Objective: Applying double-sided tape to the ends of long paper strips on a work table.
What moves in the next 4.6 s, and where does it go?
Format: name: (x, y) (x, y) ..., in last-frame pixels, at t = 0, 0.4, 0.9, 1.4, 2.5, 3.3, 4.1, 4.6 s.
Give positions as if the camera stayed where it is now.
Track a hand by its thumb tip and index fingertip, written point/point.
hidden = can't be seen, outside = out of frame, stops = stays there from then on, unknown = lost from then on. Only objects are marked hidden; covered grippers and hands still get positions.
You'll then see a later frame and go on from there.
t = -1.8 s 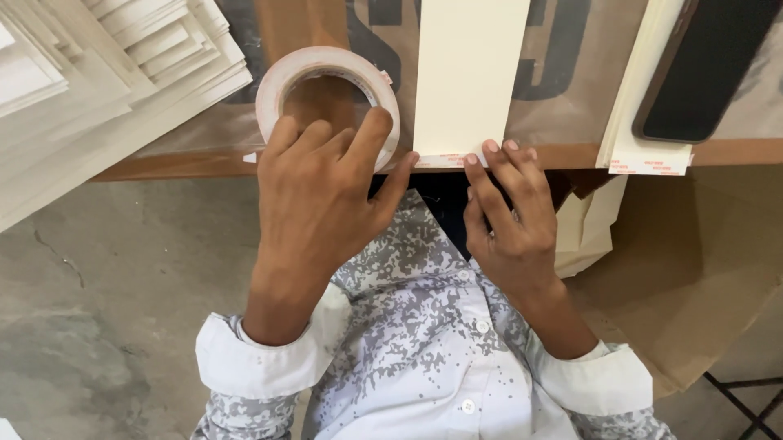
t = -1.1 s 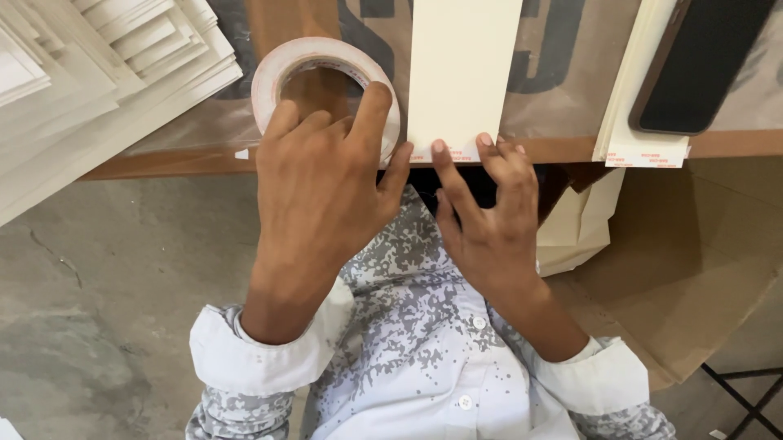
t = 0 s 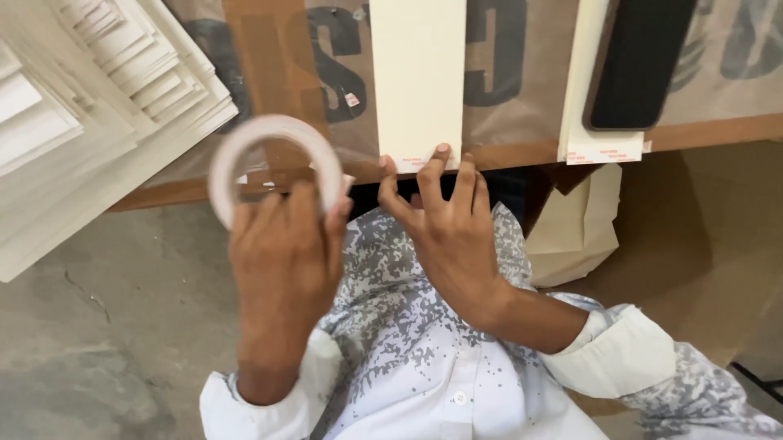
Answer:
roll of double-sided tape: (276, 178) (291, 58) (292, 87) stops
black smartphone: (639, 55) (639, 55) (639, 55) (702, 71) (684, 46) (678, 56) (650, 67) (631, 74)
long cream paper strip: (418, 78) (418, 78) outside outside outside outside outside outside
left hand: (349, 202)/(323, 220) (387, 105)/(340, 73) (412, 140)/(374, 148) (562, 153)/(570, 166) (562, 114)/(550, 107) (579, 114)/(561, 107) (454, 213)/(447, 194) (327, 159)/(303, 141)
right hand: (427, 197)/(392, 156) (475, 188)/(529, 132) (499, 170)/(540, 126) (639, 117)/(755, 85) (625, 78)/(676, 80) (618, 88)/(661, 95) (560, 101)/(686, 81) (554, 125)/(689, 81)

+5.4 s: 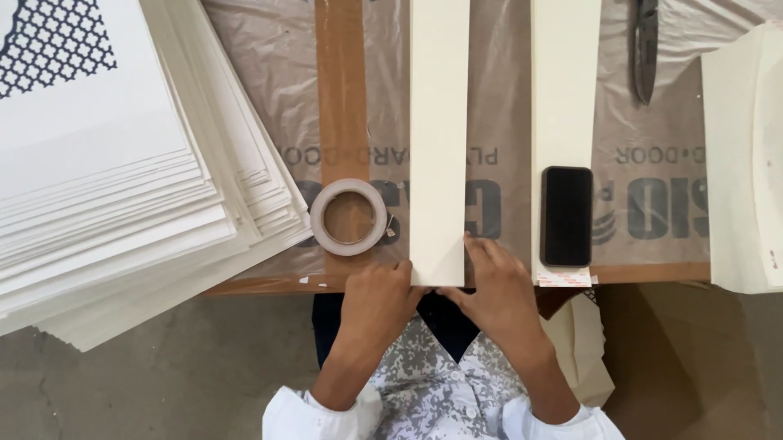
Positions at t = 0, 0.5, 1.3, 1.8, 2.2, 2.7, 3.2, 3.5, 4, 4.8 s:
roll of double-sided tape: (349, 218) (349, 218) (389, 249) (388, 250) (362, 256) stops
long cream paper strip: (438, 134) (438, 146) (435, 223) stops
left hand: (424, 289)/(403, 283) (428, 281)/(409, 273) (391, 296)/(385, 276) (396, 295)/(393, 276) (406, 279)/(393, 263) (411, 267)/(397, 265) (410, 267)/(400, 264) (410, 267)/(400, 263) (409, 266)/(399, 258) (412, 271)/(400, 251)
right hand: (442, 293)/(467, 238) (451, 283)/(472, 231) (451, 260)/(449, 231) (449, 258)/(450, 248) (466, 272)/(469, 274) (465, 274)/(467, 270) (464, 272)/(466, 266) (461, 271)/(464, 265) (474, 279)/(476, 271) (438, 301)/(426, 272)

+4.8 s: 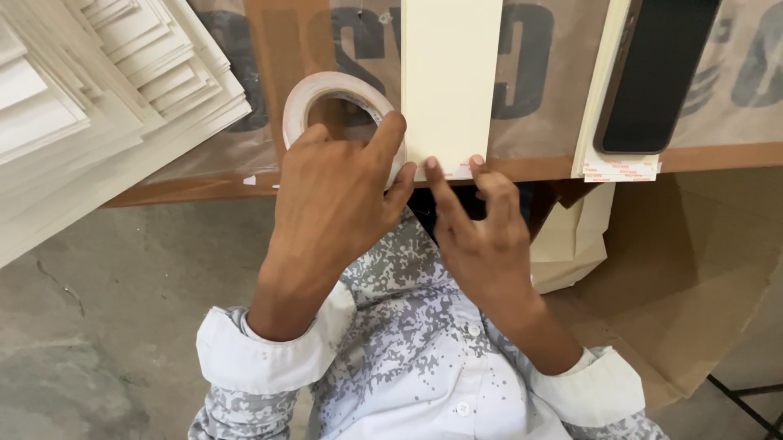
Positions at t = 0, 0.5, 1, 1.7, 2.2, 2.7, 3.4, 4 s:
roll of double-sided tape: (344, 130) (336, 138) (271, 179) (304, 109) stops
black smartphone: (657, 71) (657, 71) (657, 71) (657, 71) (657, 71) (706, 44) (712, 81) (622, 73)
long cream paper strip: (449, 83) (449, 83) (449, 83) outside outside outside outside outside
left hand: (411, 164)/(393, 133) (407, 165)/(377, 138) (356, 199)/(326, 170) (434, 188)/(400, 149) (567, 209)/(539, 169) (619, 184)/(593, 159) (641, 178)/(627, 145) (615, 199)/(594, 113)
right hand: (447, 202)/(433, 164) (442, 199)/(417, 160) (443, 205)/(416, 144) (471, 148)/(518, 114) (681, 145)/(657, 128) (664, 120)/(720, 94) (704, 128)/(734, 126) (640, 116)/(706, 95)

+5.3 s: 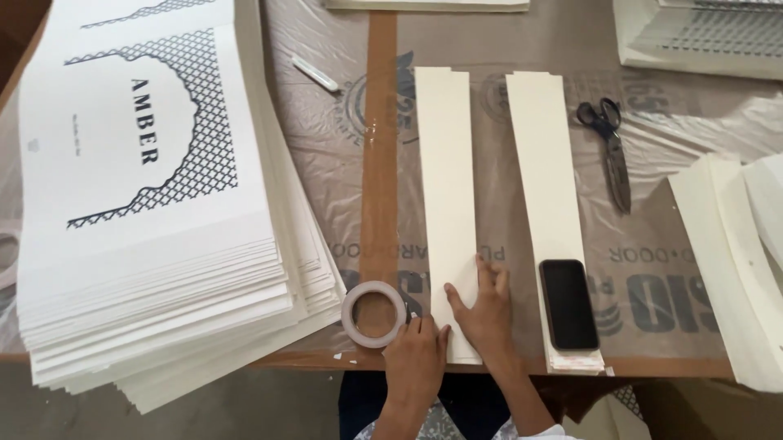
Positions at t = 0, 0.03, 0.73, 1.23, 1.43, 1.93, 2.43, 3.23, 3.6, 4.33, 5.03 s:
long cream paper strip: (449, 210) (448, 209) (449, 197) (434, 304) stops
left hand: (450, 330)/(433, 333) (449, 330)/(432, 333) (424, 322)/(407, 294) (375, 335)/(369, 323) (390, 353)/(381, 337) (402, 351)/(390, 329) (405, 344)/(397, 323) (405, 339)/(403, 334) (406, 339)/(404, 333) (406, 336)/(404, 330) (407, 344)/(408, 328)
right hand: (449, 287)/(482, 257) (448, 289)/(481, 257) (450, 303)/(485, 268) (461, 322)/(460, 301) (429, 319)/(428, 288) (447, 330)/(450, 329) (468, 347)/(469, 346) (464, 345)/(467, 341) (463, 345)/(467, 340) (456, 353)/(447, 339) (440, 364)/(424, 340)

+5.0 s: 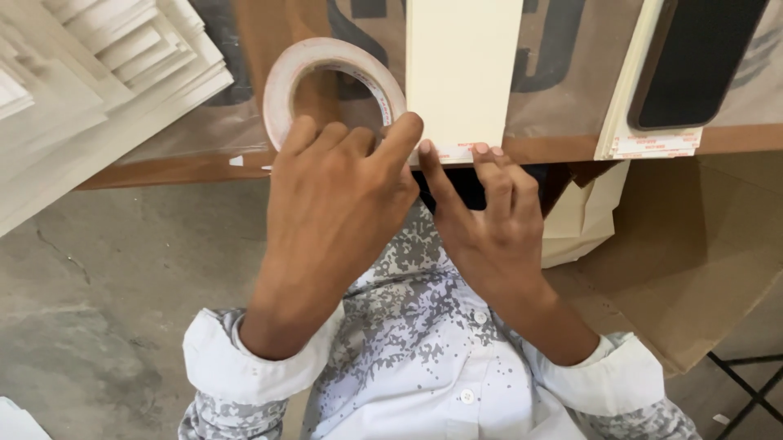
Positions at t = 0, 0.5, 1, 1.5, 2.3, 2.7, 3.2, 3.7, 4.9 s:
roll of double-sided tape: (335, 105) (341, 119) (470, 23) (293, 98) (282, 37) stops
black smartphone: (692, 59) (692, 59) (692, 59) (692, 59) (692, 59) (692, 59) (692, 59) (721, 59) (724, 5)
long cream paper strip: (461, 76) (461, 76) (461, 76) (461, 76) (461, 76) outside outside outside outside
left hand: (399, 164)/(402, 134) (413, 168)/(408, 153) (480, 93)/(485, 83) (374, 132)/(345, 95) (418, 148)/(392, 117) (422, 152)/(400, 137) (558, 151)/(543, 136) (611, 122)/(598, 129) (629, 143)/(605, 103)
right hand: (450, 182)/(430, 149) (460, 199)/(437, 147) unknown

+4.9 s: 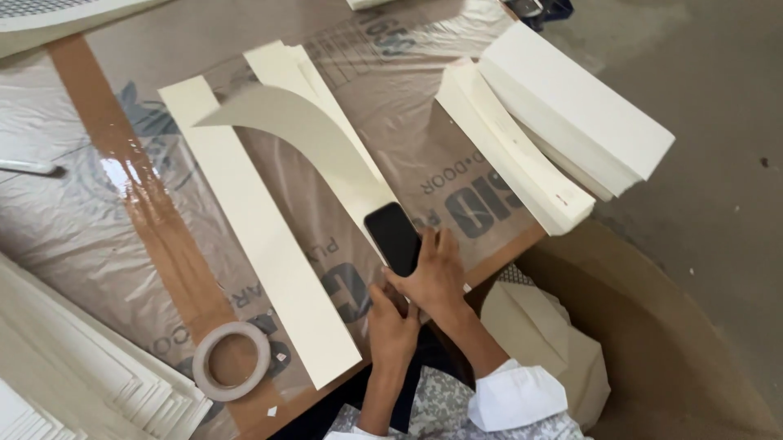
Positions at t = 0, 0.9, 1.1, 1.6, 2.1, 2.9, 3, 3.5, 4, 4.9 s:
roll of double-sided tape: (231, 361) (228, 355) (243, 362) (254, 379) (252, 389) (262, 394) stops
black smartphone: (395, 240) (377, 281) stops
long cream paper strip: (336, 165) (404, 299) stops
left hand: (414, 298)/(391, 290) (254, 382)/(240, 371) (260, 400)/(254, 382) (281, 410)/(267, 393) (294, 391)/(271, 382) (307, 394)/(288, 413) (307, 393)/(288, 413) (306, 394)/(290, 406) stops
right hand: (386, 272)/(428, 229) (350, 312)/(354, 293) (284, 355)/(273, 331) (287, 362)/(283, 350) (345, 351)/(349, 354) (363, 356)/(369, 354) (363, 356)/(368, 353) (361, 359)/(365, 353) (369, 356)/(371, 352) (357, 390)/(336, 379)

